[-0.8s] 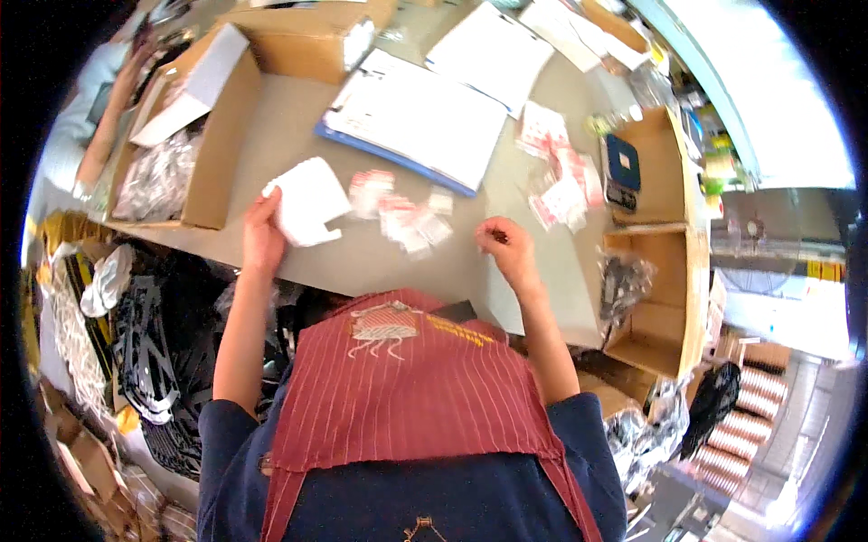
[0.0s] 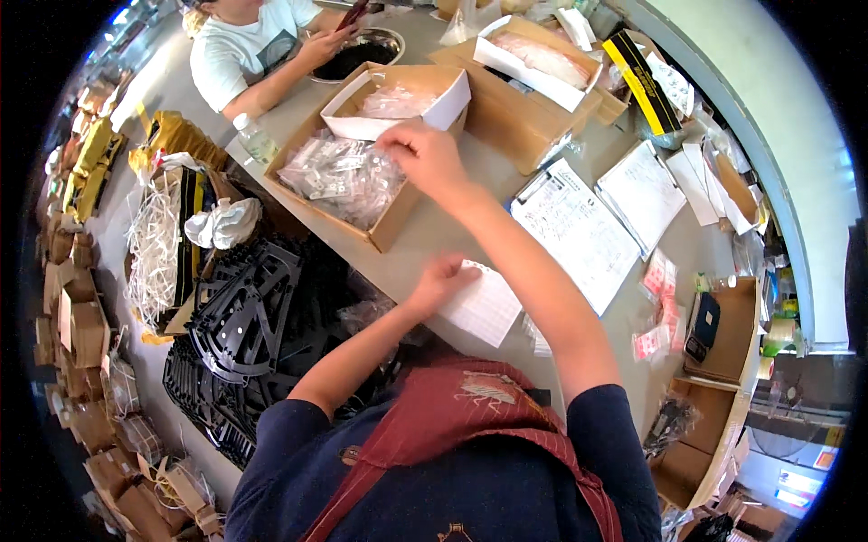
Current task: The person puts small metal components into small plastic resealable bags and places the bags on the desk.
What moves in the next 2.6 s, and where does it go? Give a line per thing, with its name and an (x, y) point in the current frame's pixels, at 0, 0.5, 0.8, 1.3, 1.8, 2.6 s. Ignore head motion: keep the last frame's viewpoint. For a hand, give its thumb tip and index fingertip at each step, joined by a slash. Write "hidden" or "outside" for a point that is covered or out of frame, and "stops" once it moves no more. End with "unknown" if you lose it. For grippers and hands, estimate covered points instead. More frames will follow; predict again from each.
white label sheet: (483, 302) (487, 294) (497, 313) (494, 330) (471, 305) (471, 302)
small clear resealable bag: (578, 315) (578, 315) (578, 315) (578, 315) (593, 355) (589, 358)
left hand: (475, 273)/(481, 268) (474, 265)/(479, 264) (490, 282)/(494, 277) (493, 293)/(497, 301) (454, 271)/(452, 279) (452, 270)/(451, 274)
right hand: (392, 147)/(384, 145) (465, 142)/(458, 129) (515, 284)/(516, 276) (523, 311)/(521, 302) (587, 368)/(589, 360) (592, 361)/(602, 358)

